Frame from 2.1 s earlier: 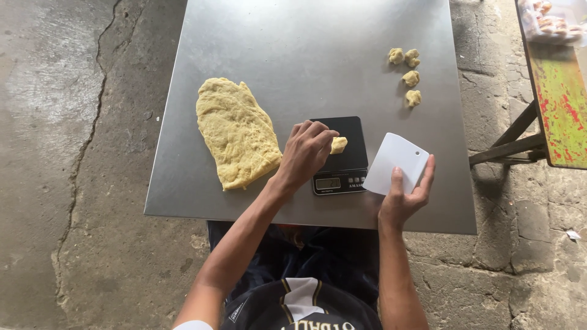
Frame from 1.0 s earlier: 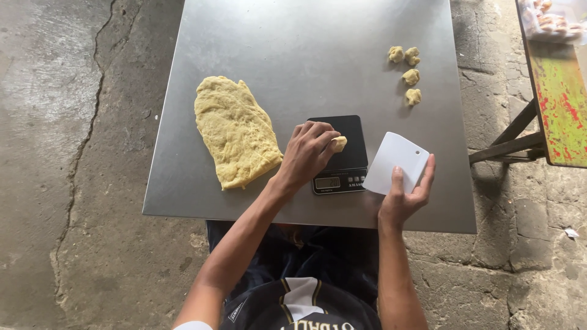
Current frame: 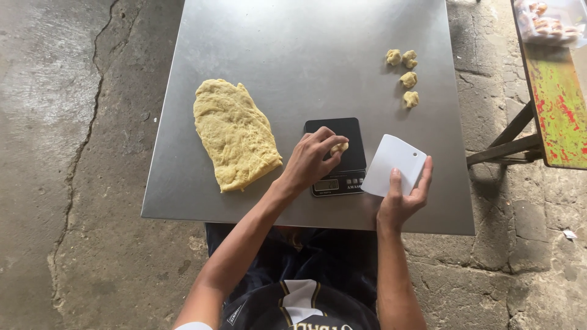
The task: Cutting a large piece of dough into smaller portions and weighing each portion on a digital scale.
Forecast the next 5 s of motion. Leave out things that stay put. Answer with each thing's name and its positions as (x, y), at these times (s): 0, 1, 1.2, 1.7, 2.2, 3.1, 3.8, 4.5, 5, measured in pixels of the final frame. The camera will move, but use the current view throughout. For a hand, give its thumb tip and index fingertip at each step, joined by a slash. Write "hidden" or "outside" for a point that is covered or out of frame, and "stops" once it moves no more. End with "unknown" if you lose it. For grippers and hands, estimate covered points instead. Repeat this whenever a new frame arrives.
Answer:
white plastic dough scraper: (393, 166) (393, 165) (394, 166) (392, 165) (392, 166) (392, 168) (301, 198) (293, 192) (279, 184)
small yellow dough ball: (339, 147) (327, 141) (329, 140) (337, 146) (331, 140) stops
left hand: (339, 153)/(346, 141) (333, 138)/(331, 128) (330, 134)/(330, 127) (344, 147)/(346, 137) (310, 137)/(318, 129) (290, 202)/(293, 178) (282, 197)/(282, 187) stops
right hand: (393, 168)/(427, 156) (392, 168)/(427, 155) (393, 168)/(427, 155) (391, 166)/(426, 154) (392, 168)/(426, 155) (394, 168)/(422, 158) (303, 200)/(306, 174) (297, 197)/(294, 172) (287, 196)/(277, 173)

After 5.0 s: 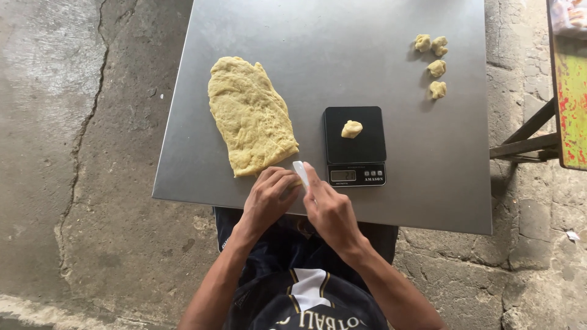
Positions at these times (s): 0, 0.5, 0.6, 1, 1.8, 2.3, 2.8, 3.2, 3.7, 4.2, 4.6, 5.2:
white plastic dough scraper: (301, 174) (304, 180) (310, 185) (335, 187) (429, 172) stops
left hand: (299, 184)/(299, 179) (297, 180)/(298, 177) (298, 180)/(300, 176) (298, 177)/(298, 168) (327, 157)/(329, 147) (360, 124)/(361, 115) (358, 132)/(367, 124) (356, 147)/(375, 125) (338, 134)/(343, 104) (341, 132)/(347, 104) (350, 135)/(357, 110) (356, 133)/(363, 122)
right hand: (307, 187)/(299, 163) (314, 197)/(302, 175) (316, 196)/(309, 174) (338, 188)/(347, 161) (434, 176)/(466, 172) (432, 173)/(460, 167) stops

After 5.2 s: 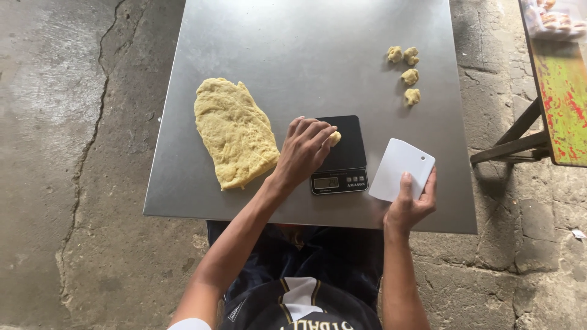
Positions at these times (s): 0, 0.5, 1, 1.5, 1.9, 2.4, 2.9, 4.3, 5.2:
white plastic dough scraper: (402, 171) (401, 171) (409, 173) (310, 198) (297, 192) (286, 173) (342, 177) (406, 173) (402, 173)
left hand: (331, 140)/(337, 129) (332, 141)/(342, 131) (299, 174)/(302, 168) (291, 192)/(291, 187) (289, 190)/(287, 187) (285, 186)/(286, 184) (288, 183)/(288, 178) (299, 195)/(275, 171) (279, 197)/(286, 184)
right hand: (403, 171)/(430, 164) (403, 171)/(430, 164) (410, 175)/(442, 172) (314, 200)/(322, 176) (300, 195)/(303, 170) (289, 182)/(288, 158) (345, 181)/(366, 160) (411, 174)/(440, 169) (407, 174)/(437, 168)

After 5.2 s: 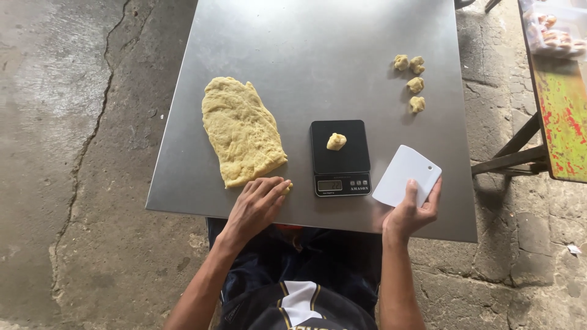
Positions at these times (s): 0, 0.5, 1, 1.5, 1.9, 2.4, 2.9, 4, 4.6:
white plastic dough scraper: (406, 177) (406, 176) (406, 175) (406, 175) (409, 177) (323, 188) (321, 187) (409, 80) (418, 82)
small yellow dough ball: (336, 141) (336, 141) (340, 139) (342, 136) (315, 146) (296, 175) (303, 176) (393, 87) (399, 79)
left hand: (282, 195)/(290, 182) (296, 176)/(305, 169) (340, 149)/(341, 138) (340, 142)/(345, 128) (310, 148)/(311, 128) (293, 175)/(297, 165) (304, 178)/(306, 168) (263, 187)/(269, 177) (266, 187)/(271, 179)
right hand: (411, 178)/(441, 174) (410, 178)/(437, 174) (408, 174)/(435, 171) (409, 175)/(434, 171) (414, 177)/(440, 173) (332, 188)/(345, 169) (328, 188)/(342, 171) (412, 81)/(421, 58) (428, 73)/(434, 62)

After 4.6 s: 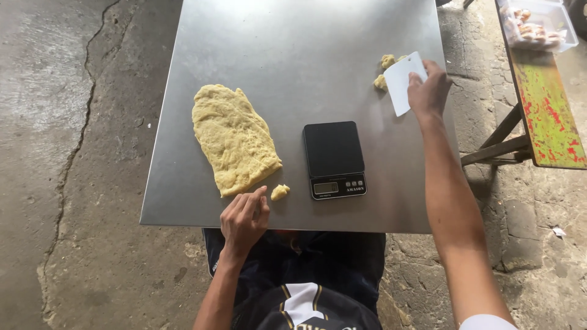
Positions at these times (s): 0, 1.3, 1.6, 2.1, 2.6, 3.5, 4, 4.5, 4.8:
white plastic dough scraper: (405, 82) (410, 83) (412, 81) (406, 83) (406, 95) (415, 86) (339, 199) (396, 172) (392, 159)
left hand: (261, 196)/(265, 188) (277, 193)/(275, 187) (277, 193)/(275, 187) (276, 192)/(274, 188) (274, 192)/(274, 188) (283, 205)/(281, 189) (280, 203)/(281, 191) (273, 208)/(277, 194) (277, 199)/(276, 186)
right hand: (414, 74)/(419, 63) (418, 76)/(425, 67) (420, 73)/(428, 63) (417, 75)/(423, 66) (418, 89)/(422, 80) (424, 83)/(432, 72) (346, 192)/(350, 184) (409, 174)/(416, 171) (400, 158)/(407, 155)

